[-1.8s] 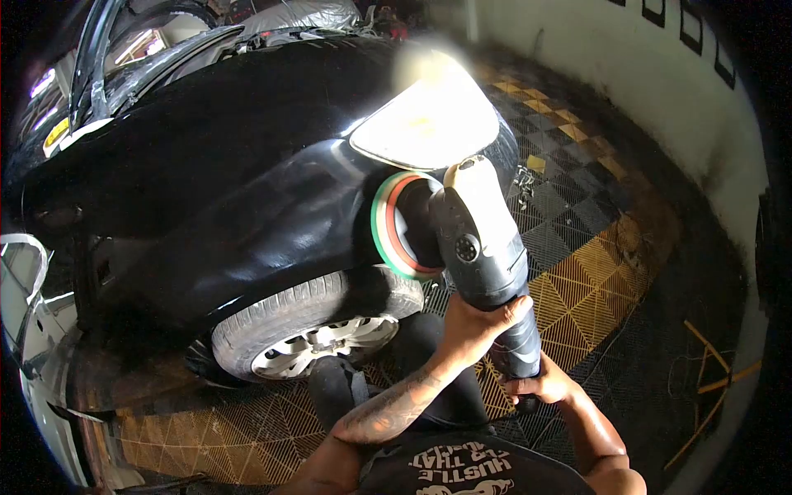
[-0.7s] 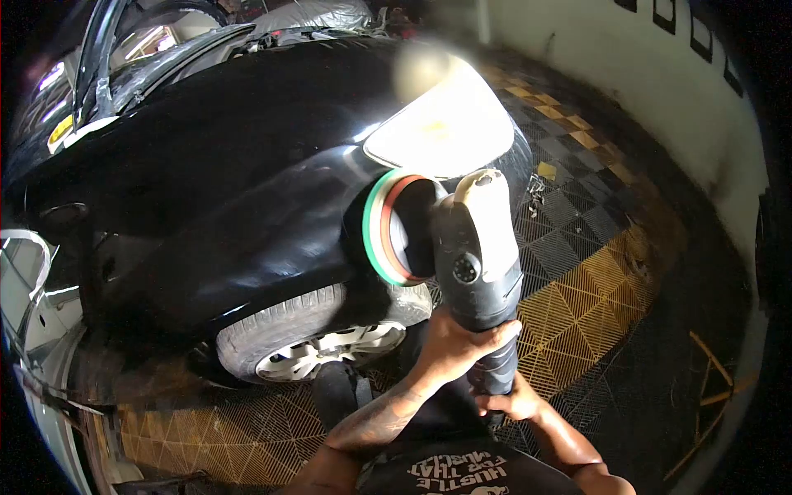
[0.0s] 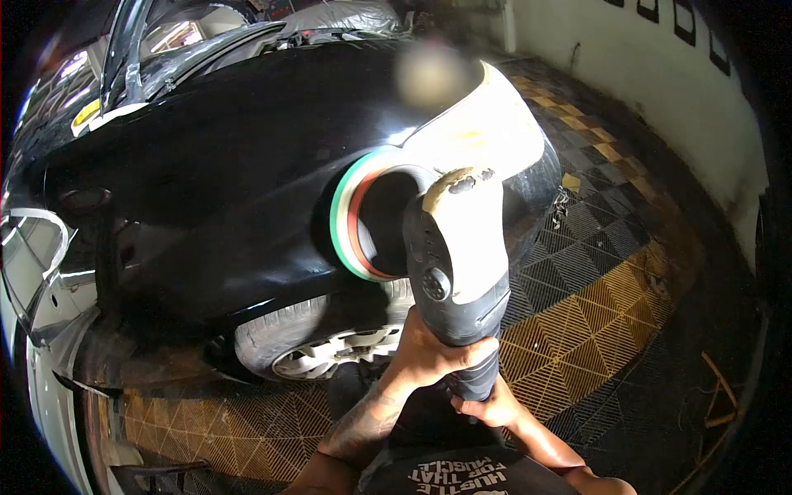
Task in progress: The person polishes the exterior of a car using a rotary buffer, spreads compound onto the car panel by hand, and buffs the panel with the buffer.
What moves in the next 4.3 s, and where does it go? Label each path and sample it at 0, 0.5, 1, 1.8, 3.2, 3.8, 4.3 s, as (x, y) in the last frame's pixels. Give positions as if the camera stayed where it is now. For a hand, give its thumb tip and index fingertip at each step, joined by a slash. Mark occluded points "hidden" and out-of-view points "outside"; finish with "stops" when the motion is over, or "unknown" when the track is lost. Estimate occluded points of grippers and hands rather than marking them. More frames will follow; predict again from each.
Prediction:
rotary buffer with green pad: (445, 254) (379, 294) (362, 330) (373, 336) (357, 332) (327, 335) (315, 338)
left hand: (489, 344)/(481, 307) (423, 391)/(419, 330) (391, 409)/(394, 364) (375, 407)/(383, 369) (392, 405)/(393, 361) unknown
right hand: (454, 405)/(455, 382) (421, 417)/(423, 400) (374, 423)/(375, 398) (341, 420)/(339, 407) (329, 430)/(319, 415) (304, 429)/(294, 408) (293, 425)/(283, 401)

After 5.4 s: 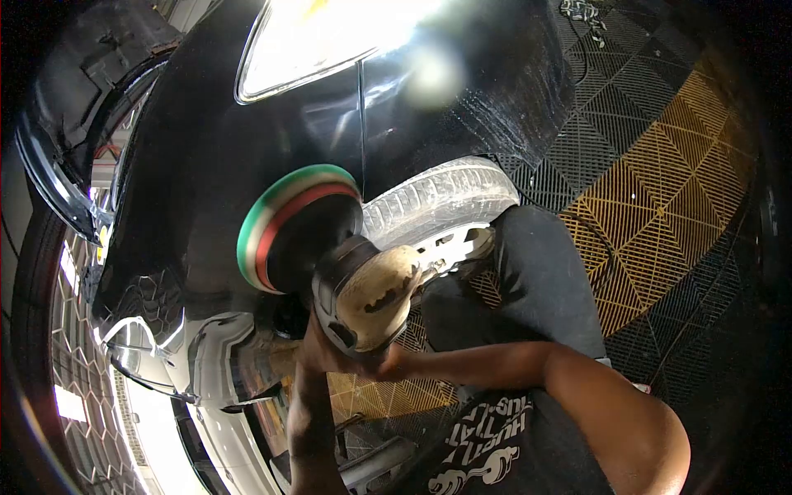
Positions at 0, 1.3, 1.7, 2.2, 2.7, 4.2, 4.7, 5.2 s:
rotary buffer with green pad: (346, 278) (346, 265) (350, 257) (356, 248) (328, 289) (367, 279) (372, 277) (358, 287)
right hand: (363, 364)/(341, 349) (361, 380)/(351, 359) (363, 383)/(356, 366) (377, 387)/(370, 352) (380, 385)/(372, 357) (387, 370)/(374, 350) (384, 363)/(372, 350) (393, 367)/(384, 349)

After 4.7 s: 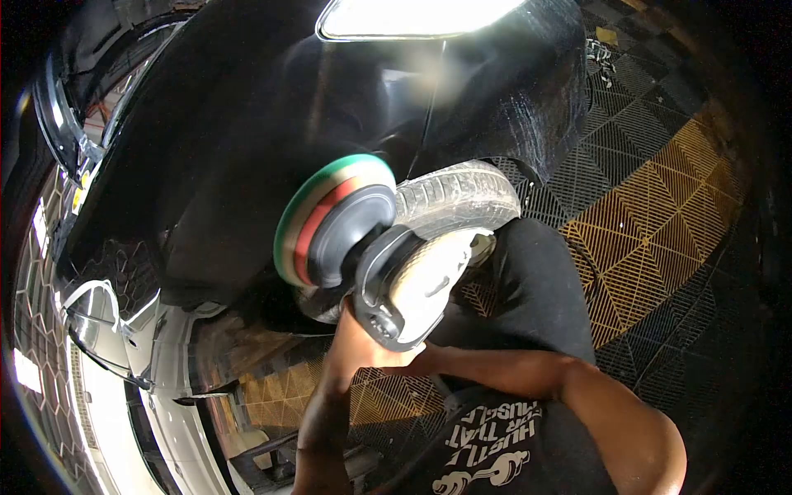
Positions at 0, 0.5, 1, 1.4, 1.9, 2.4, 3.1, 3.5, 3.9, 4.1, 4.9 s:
rotary buffer with green pad: (384, 266) (365, 277) (380, 257) (305, 311) (370, 263) (357, 260) (369, 249) (301, 309) (381, 247) (398, 213) (374, 222)
left hand: (413, 351)/(421, 301) (404, 352)/(406, 304) (408, 350)/(403, 296) (375, 386)/(374, 316) (427, 367)/(434, 294) (416, 369)/(428, 291) (435, 357)/(440, 280) (356, 385)/(356, 317) (426, 359)/(416, 293) (373, 354)/(335, 315) (276, 282)/(206, 236)
right hand: (380, 362)/(369, 347) (386, 368)/(377, 348) (390, 365)/(383, 346) (416, 388)/(405, 357) (455, 389)/(454, 362) (450, 392)/(448, 365) (466, 371)/(460, 346) (407, 371)/(399, 345) (437, 370)/(436, 344) (454, 372)/(456, 350) (482, 350)/(481, 313)

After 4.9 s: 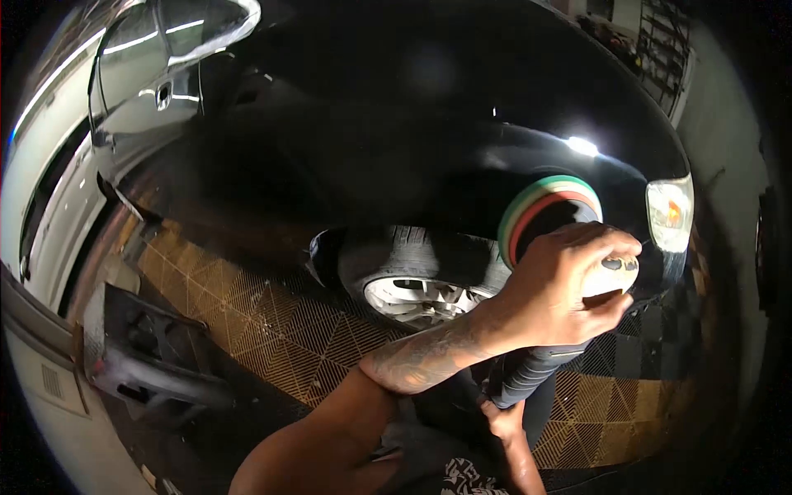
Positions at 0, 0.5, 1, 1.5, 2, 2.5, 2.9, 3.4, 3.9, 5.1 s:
rotary buffer with green pad: (563, 285) (455, 271) (447, 263) (569, 286) (460, 259) (476, 260) (539, 265) (585, 272) (593, 272) (607, 284)
left hand: (615, 297)/(632, 249) (470, 269)/(467, 225) (459, 235)/(453, 183) (634, 272)/(645, 234) (479, 215)/(483, 171) (501, 208)/(502, 164) (594, 225)/(599, 189) (663, 245)/(660, 214) (678, 250)/(665, 208) (690, 267)/(696, 246)
right hand: (479, 403)/(495, 377) (457, 385)/(467, 368) (460, 391)/(482, 353) (494, 402)/(511, 382) (468, 393)/(479, 371) (483, 388)/(493, 367) (508, 391)/(516, 373) (520, 392)/(528, 372) stops

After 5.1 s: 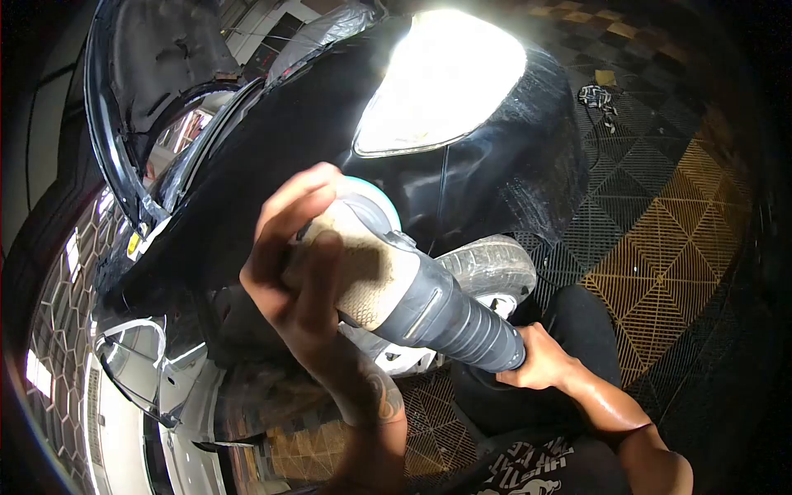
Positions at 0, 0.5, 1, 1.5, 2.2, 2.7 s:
rotary buffer with green pad: (394, 278) (383, 284) (398, 250) (383, 265) (363, 283) (349, 314)
left hand: (328, 232)/(319, 198) (300, 232)/(304, 209) (320, 180)/(332, 143) (300, 205)/(312, 176) (276, 239)/(286, 213) (264, 301)/(264, 276)
right hand: (499, 375)/(497, 350) (495, 374)/(493, 350) (500, 365)/(498, 340) (492, 370)/(487, 344) (480, 379)/(476, 352) (481, 386)/(479, 360)

